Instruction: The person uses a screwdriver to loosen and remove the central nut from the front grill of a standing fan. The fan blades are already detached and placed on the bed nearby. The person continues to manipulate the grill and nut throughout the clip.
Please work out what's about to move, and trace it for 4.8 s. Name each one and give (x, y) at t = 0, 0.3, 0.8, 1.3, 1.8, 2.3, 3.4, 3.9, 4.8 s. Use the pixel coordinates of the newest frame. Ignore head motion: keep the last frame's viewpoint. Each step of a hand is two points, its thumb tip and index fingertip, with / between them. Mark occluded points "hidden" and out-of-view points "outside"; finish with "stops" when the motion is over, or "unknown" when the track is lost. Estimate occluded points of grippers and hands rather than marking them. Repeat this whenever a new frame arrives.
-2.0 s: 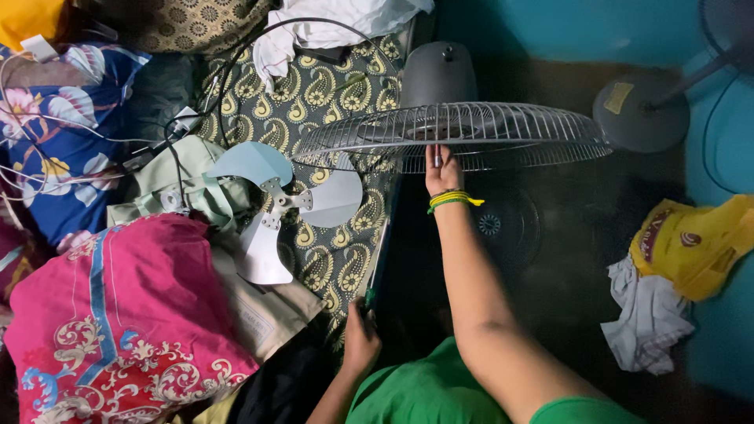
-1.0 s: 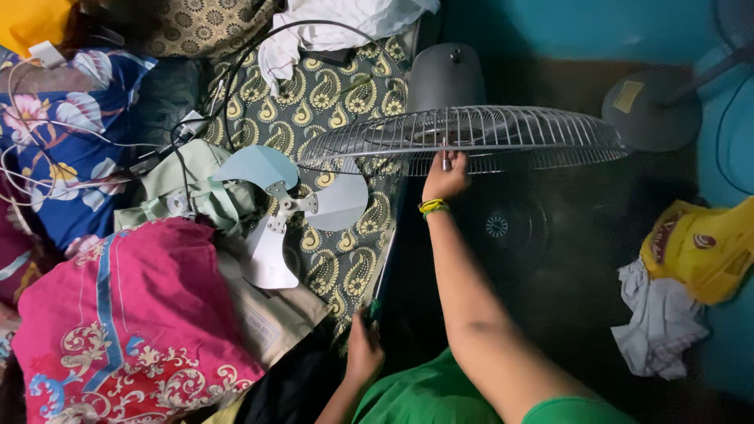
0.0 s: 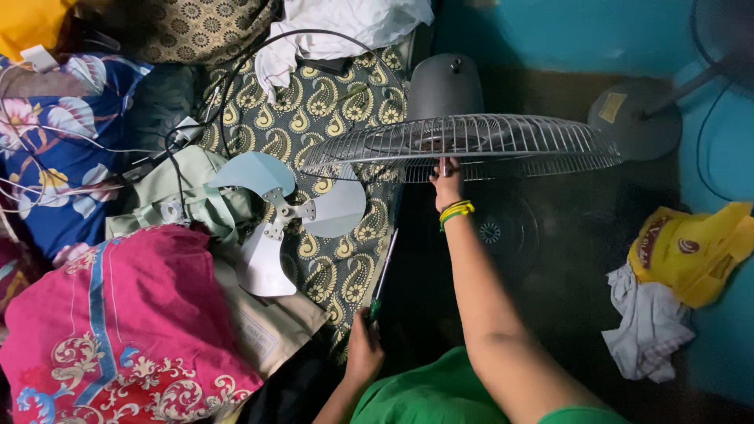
green-handled screwdriver: (379, 290) (383, 292) (381, 290) (381, 285) (386, 286) (390, 289) (395, 299) (392, 303) (396, 307)
standing fan with wire grill: (459, 144) (457, 141) (458, 145) (452, 149) (449, 151) (443, 148) stops
left hand: (374, 325)/(368, 310) (376, 327)/(368, 307) (375, 329)/(368, 307) (376, 317)/(369, 303) (381, 319)/(374, 304) (388, 325)/(379, 311) (394, 336)/(385, 321) (394, 339)/(383, 324) (397, 342)/(386, 327)
right hand: (443, 160)/(447, 156) (439, 158)/(446, 152) (435, 159)/(440, 158) (439, 157)/(428, 160) (441, 161)/(439, 164) (440, 160)/(434, 165) (435, 157)/(440, 156) (445, 158)/(438, 158) (441, 156)/(447, 154)

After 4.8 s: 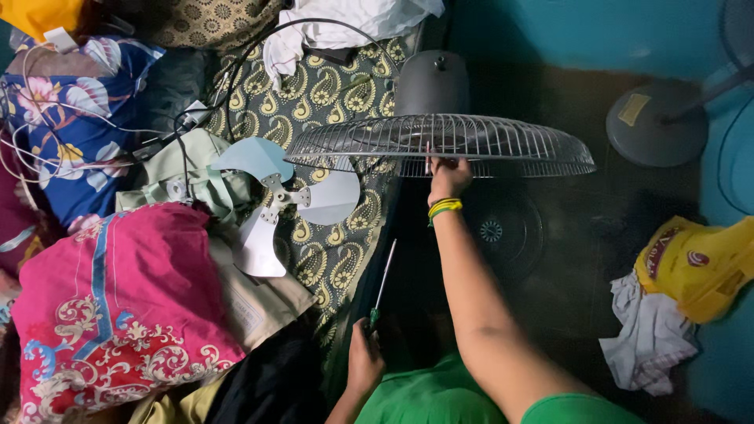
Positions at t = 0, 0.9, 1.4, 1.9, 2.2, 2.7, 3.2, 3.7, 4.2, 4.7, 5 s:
green-handled screwdriver: (378, 299) (377, 301) (374, 302) (375, 305) (375, 304) (372, 304) (374, 304) (367, 310) stops
left hand: (375, 333)/(366, 318) (375, 336)/(368, 322) (372, 336)/(364, 321) (374, 339)/(366, 325) (374, 337)/(366, 323) (372, 338)/(364, 324) (373, 340)/(366, 326) (367, 346)/(358, 331) stops

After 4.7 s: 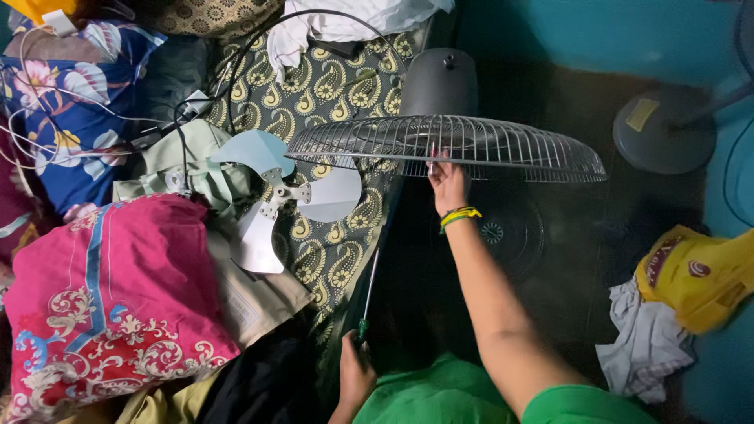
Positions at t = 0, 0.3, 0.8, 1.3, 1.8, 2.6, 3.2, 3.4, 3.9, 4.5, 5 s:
green-handled screwdriver: (365, 309) (364, 310) (358, 313) (361, 310) (359, 311) (359, 313) (360, 316) (363, 313) (359, 314) (353, 286) (315, 130)
left hand: (364, 344)/(356, 330) (363, 345)/(354, 331) (359, 349)/(350, 336) (361, 344)/(352, 332) (359, 345)/(350, 333) (358, 349)/(351, 336) (361, 350)/(354, 337) (361, 348)/(354, 335) (359, 347)/(351, 335) (352, 308)/(333, 295) (321, 159)/(321, 158)

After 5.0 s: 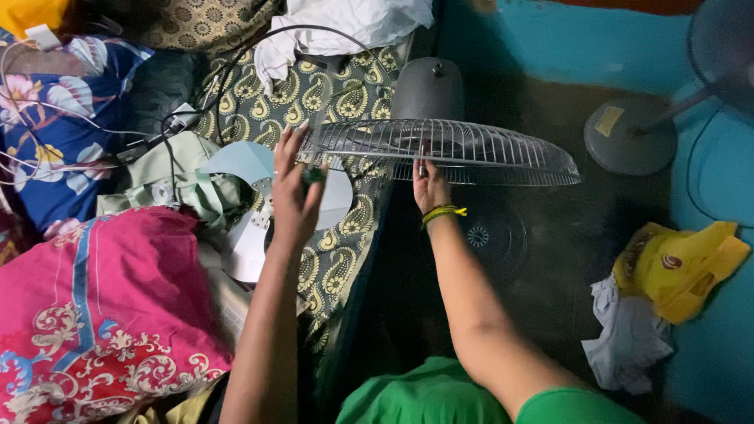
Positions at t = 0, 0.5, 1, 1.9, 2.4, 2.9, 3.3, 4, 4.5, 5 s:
green-handled screwdriver: (318, 141) (302, 137) (313, 138) (373, 164) (368, 163) (364, 156) (364, 157) (365, 159) stops
standing fan with wire grill: (436, 148) (443, 146) (451, 148) (456, 149) (459, 150) stops
left hand: (325, 169)/(324, 168) (310, 180)/(309, 165) (313, 180)/(308, 183) (322, 150)/(308, 167) (322, 153)/(310, 177) (324, 153)/(314, 173) (324, 154)/(316, 169) (326, 155)/(315, 173) (321, 164)/(318, 176) (325, 158)/(318, 174)

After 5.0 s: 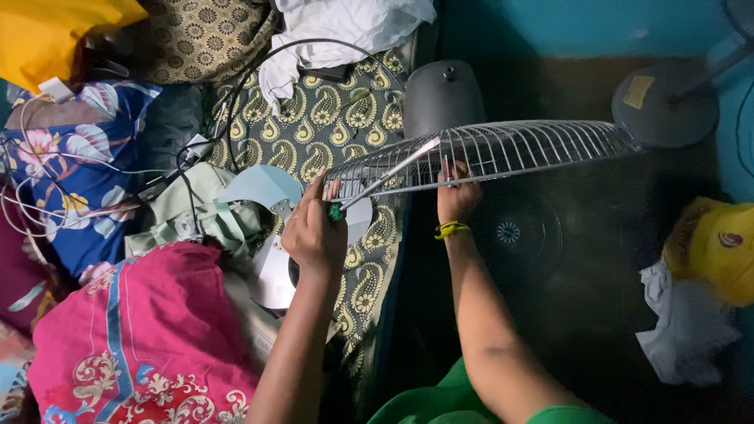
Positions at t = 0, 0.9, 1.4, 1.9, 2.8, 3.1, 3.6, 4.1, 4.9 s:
green-handled screwdriver: (377, 184) (416, 166) (486, 174) (324, 241) (263, 275) (306, 266) (343, 241) (416, 230) (471, 207)
standing fan with wire grill: (477, 157) (490, 157) (515, 173) (435, 184) (371, 191) (388, 207) (479, 148) (448, 119) (516, 146)
small metal nut: hidden (411, 246) hidden hidden (392, 140) hidden hidden hidden hidden
left hand: (330, 186)/(324, 204) (362, 172)/(356, 188) (423, 176)/(420, 173) (340, 218)/(352, 221) (317, 238)/(325, 261) (329, 244)/(340, 263) (358, 217)/(361, 209) (446, 274)/(414, 232) (391, 174)/(372, 139)
right hand: (443, 166)/(448, 166) (415, 253)/(413, 246) (451, 280)/(449, 277) (411, 57)/(411, 48) (393, 139)/(390, 135) (392, 125)/(386, 125) (390, 234)/(378, 220) (452, 288)/(440, 260) (472, 235)/(474, 221)

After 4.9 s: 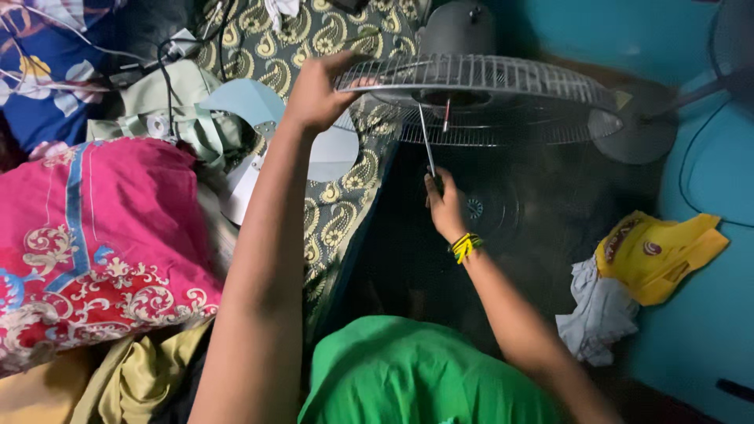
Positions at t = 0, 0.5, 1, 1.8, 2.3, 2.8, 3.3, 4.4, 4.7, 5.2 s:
left hand: (378, 85)/(366, 56) (381, 93)/(368, 64) (381, 88)/(368, 62) (317, 110)/(317, 94) (318, 113)/(316, 96) (318, 114)/(317, 95) (319, 117)/(330, 92) stops
right hand: (426, 179)/(429, 170) (422, 175)/(427, 164) (422, 175)/(427, 165) (421, 174)/(425, 161) (421, 175)/(427, 162) (421, 175)/(427, 163) (421, 177)/(422, 191) (418, 172)/(424, 195) (437, 163)/(428, 186) (420, 169)/(423, 168)

